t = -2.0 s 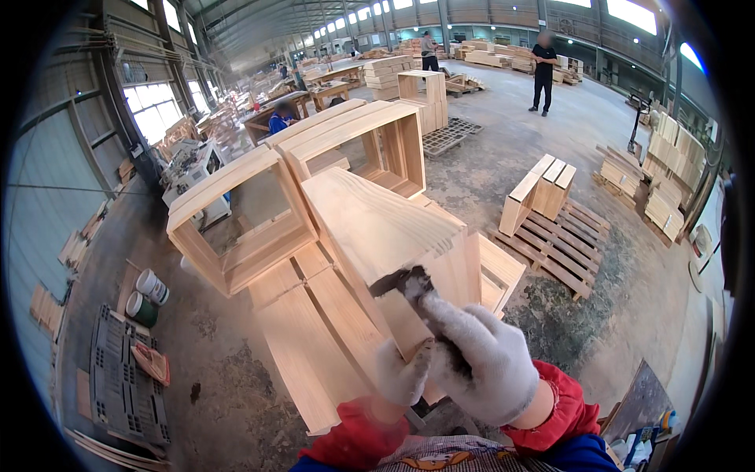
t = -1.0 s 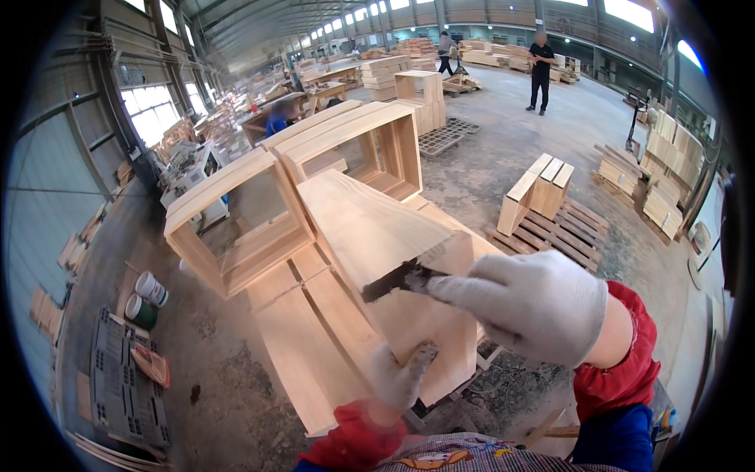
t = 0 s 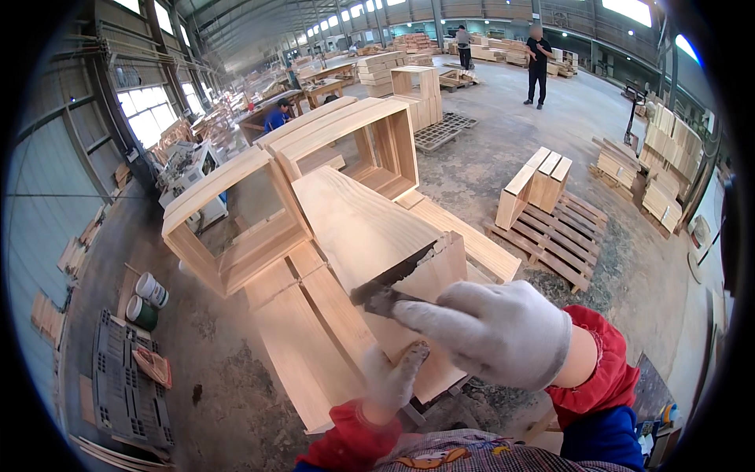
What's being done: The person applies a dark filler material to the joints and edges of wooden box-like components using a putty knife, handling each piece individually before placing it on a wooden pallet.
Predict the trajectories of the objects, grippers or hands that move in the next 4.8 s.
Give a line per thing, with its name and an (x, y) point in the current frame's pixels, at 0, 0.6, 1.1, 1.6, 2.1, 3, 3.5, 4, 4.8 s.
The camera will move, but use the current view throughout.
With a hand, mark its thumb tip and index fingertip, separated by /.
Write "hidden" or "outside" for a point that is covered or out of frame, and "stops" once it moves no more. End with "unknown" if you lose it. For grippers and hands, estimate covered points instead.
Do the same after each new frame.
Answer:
putty knife: (403, 310) (497, 249) (476, 254) (454, 283) (464, 277) (397, 314) (477, 251) (496, 246) (521, 305)
wooden box frame: (387, 262) (389, 271) (385, 270) (387, 269) (387, 270) (382, 261) (388, 270) (393, 272) (414, 269)
left hand: (417, 349)/(418, 338) (412, 351)/(413, 342) (404, 364)/(412, 349) (410, 346)/(412, 339) (411, 347)/(411, 337) (419, 345)/(419, 332) (414, 348)/(414, 339) (423, 347)/(423, 338) (472, 348)/(470, 341)
right hand: (454, 340)/(408, 309) (530, 274)/(496, 240) (489, 278)/(468, 244) (465, 319)/(450, 270) (473, 312)/(455, 265) (437, 353)/(401, 312) (524, 280)/(483, 247) (540, 280)/(501, 239) (537, 337)/(521, 288)

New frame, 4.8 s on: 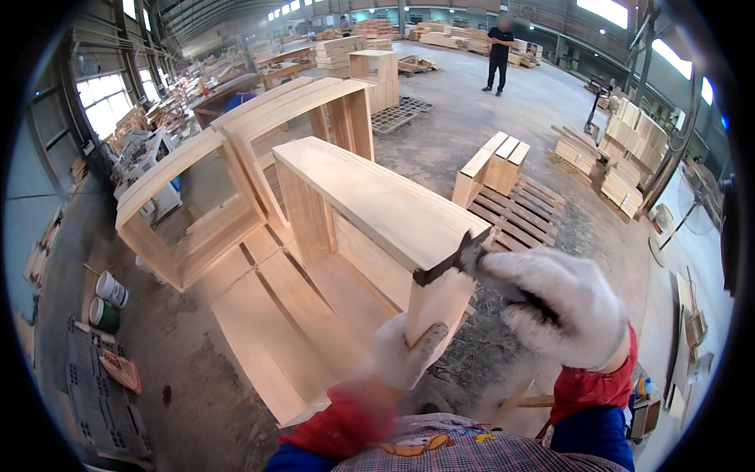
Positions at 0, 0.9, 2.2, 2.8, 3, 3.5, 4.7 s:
putty knife: (495, 278) (501, 292) (517, 312) (589, 297) (524, 302) (485, 352) hidden
wooden box frame: (375, 248) (378, 251) (389, 254) (396, 250) (398, 248) (379, 262) (510, 297)
left hand: (441, 327)/(438, 320) (462, 323)/(461, 304) (479, 325)/(467, 306) (458, 314)/(448, 297) (440, 307)/(438, 291) (333, 226)/(355, 210) (558, 393)/(562, 383)
right hand: (514, 311)/(495, 261) (513, 333)/(507, 279) (542, 337)/(527, 303) (591, 320)/(575, 277) (528, 287)/(520, 272) (494, 302)/(491, 288) (558, 381)/(550, 376)

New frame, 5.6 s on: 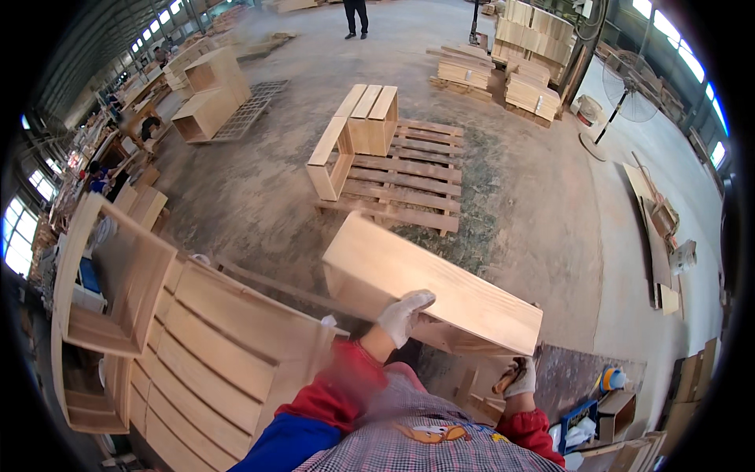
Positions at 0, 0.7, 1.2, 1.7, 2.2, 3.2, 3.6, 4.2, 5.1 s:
putty knife: (510, 376) (443, 145) (440, 115) (415, 111) (408, 112) (411, 110) (460, 156) (422, 237) (242, 352)
wooden box frame: (425, 295) (412, 156) (426, 128) (407, 127) (399, 128) (395, 122) stops
left hand: (426, 294)/(435, 290) (418, 149)/(423, 152) (417, 190)/(418, 193) (475, 197)/(475, 200) (480, 169)/(480, 178) (475, 156)/(476, 163) (477, 178)/(475, 182) (537, 341)/(525, 347) (259, 468)/(253, 462)
right hand: (520, 353)/(518, 352) (433, 147)/(433, 144) (433, 119)/(432, 117) (411, 116)/(407, 113) (403, 118)/(399, 114) (406, 113)/(403, 112) (455, 159)/(451, 160) (423, 243)/(419, 246) (247, 361)/(243, 358)

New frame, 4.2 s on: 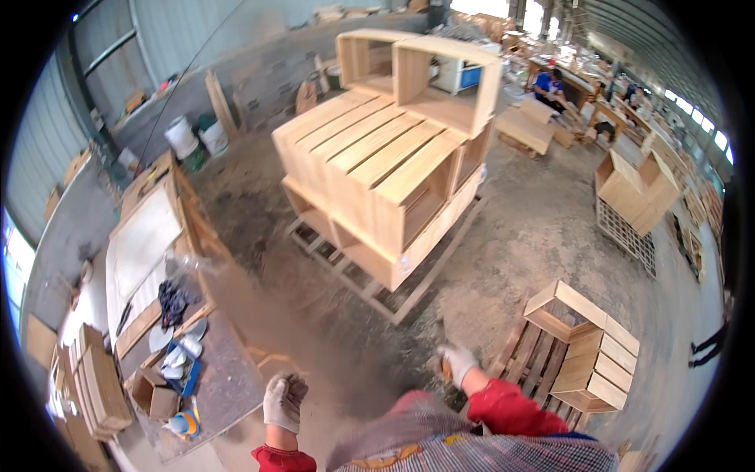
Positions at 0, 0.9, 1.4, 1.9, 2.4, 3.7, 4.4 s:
putty knife: (445, 352) (392, 181) (392, 187) (397, 184) (383, 195) (387, 92) (388, 91)
wooden box frame: (442, 88) (442, 88) (443, 84) (440, 88) (370, 109) stops
left hand: (283, 380)/(287, 372) (306, 156)/(311, 156) (432, 65)/(439, 48) (431, 53)/(440, 48) (358, 63)/(368, 54) (358, 72)/(367, 66) (356, 73)/(367, 67)
right hand: (438, 350)/(438, 346) (385, 183)/(389, 182) (382, 186)/(387, 190) (387, 183)/(392, 187) (380, 192)/(391, 194) (375, 103)/(389, 91) (376, 105)/(388, 90)

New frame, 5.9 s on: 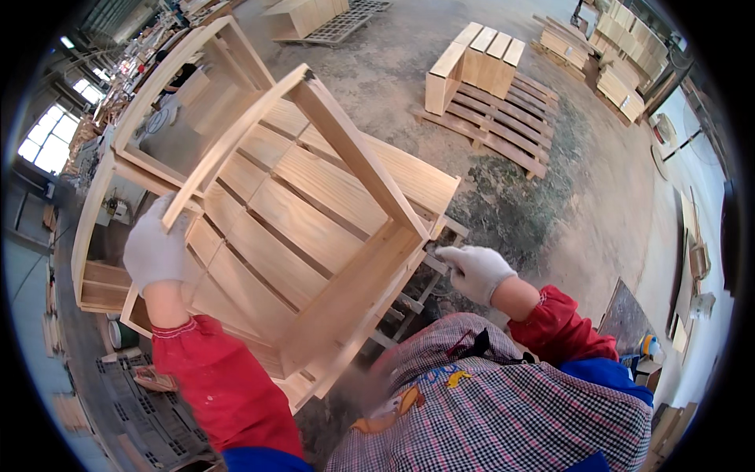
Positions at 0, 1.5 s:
wooden box frame: (283, 230) (252, 255)
right hand: (454, 268)/(435, 247) (463, 256)/(448, 238)

